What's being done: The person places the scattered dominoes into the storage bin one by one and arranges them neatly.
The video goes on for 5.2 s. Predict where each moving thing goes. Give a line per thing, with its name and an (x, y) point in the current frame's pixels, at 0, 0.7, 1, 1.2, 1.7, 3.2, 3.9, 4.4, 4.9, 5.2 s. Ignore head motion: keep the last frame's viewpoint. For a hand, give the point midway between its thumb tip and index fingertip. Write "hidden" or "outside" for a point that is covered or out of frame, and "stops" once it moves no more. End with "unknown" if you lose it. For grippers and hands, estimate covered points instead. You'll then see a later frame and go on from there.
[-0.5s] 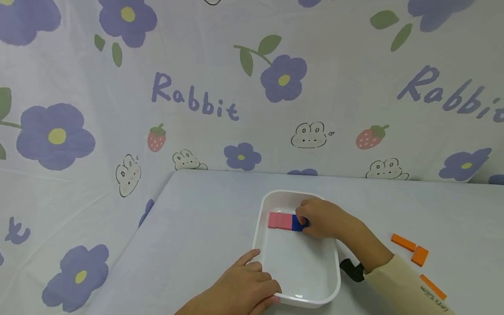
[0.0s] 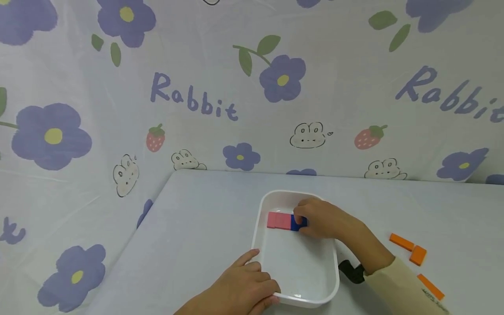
orange domino: (431, 286) (431, 286) (431, 286) (431, 286) (431, 286) (432, 292) (425, 282) (413, 274) (404, 274) (400, 273)
right hand: (300, 223) (319, 224) (337, 229) (350, 234) (387, 251) (410, 284) (404, 275) (398, 272) (391, 271) (387, 271)

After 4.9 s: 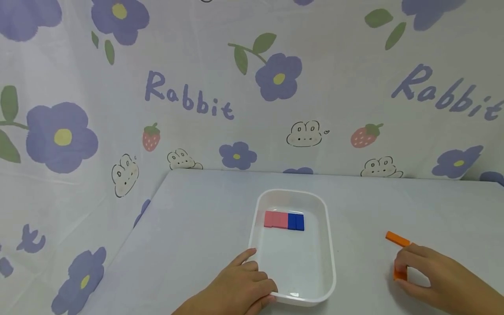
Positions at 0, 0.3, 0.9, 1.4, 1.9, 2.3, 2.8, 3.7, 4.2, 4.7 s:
orange domino: (400, 272) (396, 271) (384, 265) (369, 255) (351, 244) (337, 239) (327, 238) (305, 246) (294, 250) (287, 251)
right hand: (387, 269) (383, 269) (375, 261) (361, 252) (342, 241) (333, 239) (323, 238) (302, 243) (292, 246) (286, 247)

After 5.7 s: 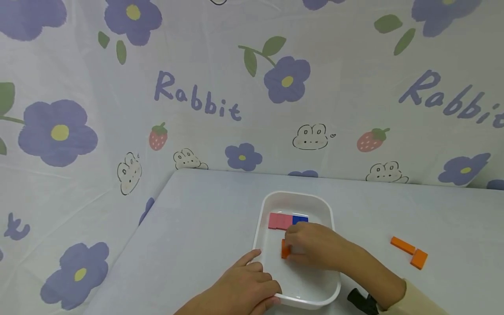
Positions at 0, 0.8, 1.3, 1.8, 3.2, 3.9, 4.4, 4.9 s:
orange domino: (286, 249) (278, 243) (272, 237) stops
right hand: (289, 247) (285, 249) (278, 245) (277, 244) (308, 241) (344, 232) (372, 230) (384, 234)

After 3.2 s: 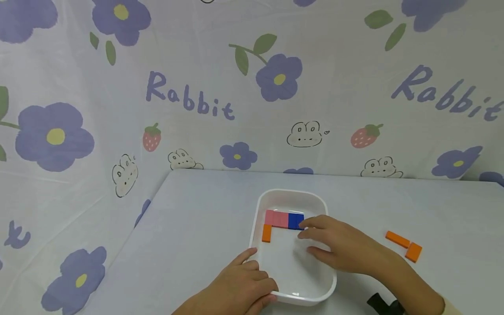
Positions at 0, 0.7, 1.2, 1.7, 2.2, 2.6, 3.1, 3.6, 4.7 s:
orange domino: (398, 239) (398, 239) (398, 239) (394, 237) (394, 236) (393, 239) (388, 236) (383, 230) (364, 227)
right hand: (303, 239) (339, 229) (366, 226) (378, 230) (378, 231) (377, 236) (374, 234) (369, 228) (352, 223)

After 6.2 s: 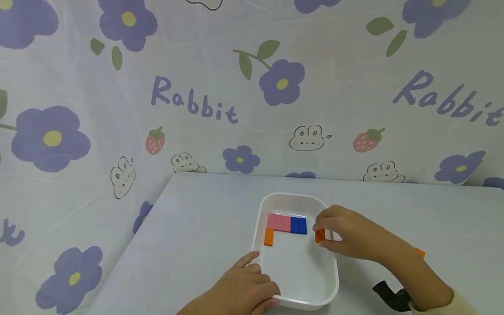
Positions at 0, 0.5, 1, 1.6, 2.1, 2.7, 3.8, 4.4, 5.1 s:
orange domino: (320, 235) (309, 242) (299, 246) (296, 249) (295, 249) (290, 245) (280, 241) stops
right hand: (316, 233) (304, 240) (297, 241) (293, 243) (295, 246) (293, 253) (286, 251) (283, 250) (323, 249)

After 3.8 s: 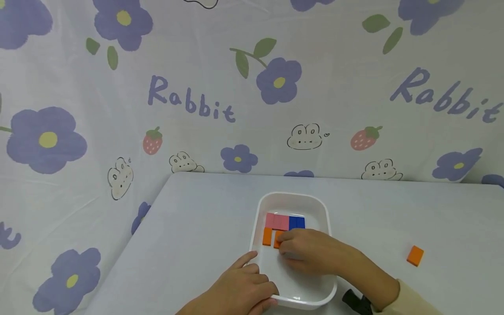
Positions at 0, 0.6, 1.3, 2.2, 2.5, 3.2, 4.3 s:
orange domino: (415, 255) (415, 255) (415, 255) (415, 255) (415, 255) (415, 255) (398, 250)
right hand: (284, 250) (282, 249) (321, 247) (392, 243) (404, 251) (403, 251) (388, 245)

